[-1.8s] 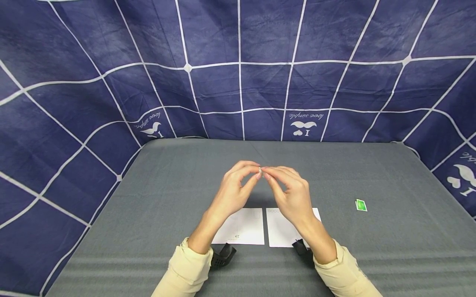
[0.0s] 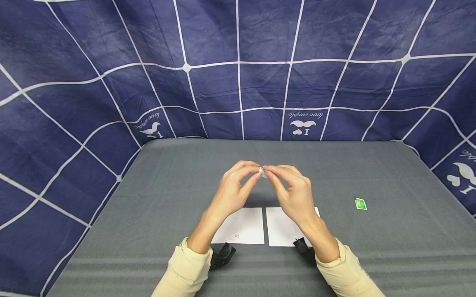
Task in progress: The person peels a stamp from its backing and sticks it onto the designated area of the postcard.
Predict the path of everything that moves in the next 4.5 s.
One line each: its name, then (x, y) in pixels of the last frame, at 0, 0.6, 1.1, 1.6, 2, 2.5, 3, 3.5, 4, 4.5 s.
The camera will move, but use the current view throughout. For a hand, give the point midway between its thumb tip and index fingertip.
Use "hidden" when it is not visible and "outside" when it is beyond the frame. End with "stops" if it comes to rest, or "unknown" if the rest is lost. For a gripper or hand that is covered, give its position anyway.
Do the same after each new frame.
white stamp backing paper: (262, 172) (263, 173) (263, 173) (262, 173) (262, 173) (263, 173) (259, 173) (230, 172) (201, 173) (188, 175)

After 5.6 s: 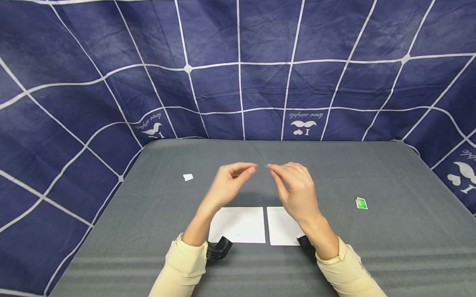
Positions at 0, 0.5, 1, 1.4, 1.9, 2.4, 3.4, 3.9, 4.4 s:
green postage stamp: (268, 167) (265, 168) (261, 168) (261, 169) (266, 181) (263, 183) (268, 178) stops
left hand: (250, 168) (266, 177) (261, 174) (260, 176) (263, 188) (263, 187) (257, 187) (231, 217) (229, 227)
right hand: (268, 170) (266, 171) (262, 174) (262, 174) (262, 181) (264, 183) (268, 179) stops

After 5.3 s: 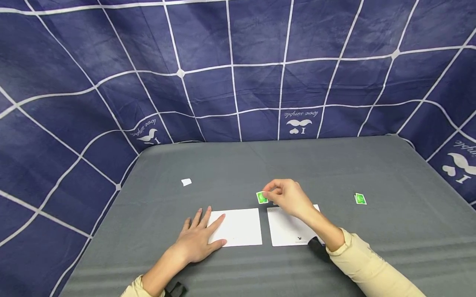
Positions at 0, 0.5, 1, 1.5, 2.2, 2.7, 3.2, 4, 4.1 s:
green postage stamp: (262, 197) (255, 210) (251, 216) stops
right hand: (262, 196) (254, 210) (248, 215) stops

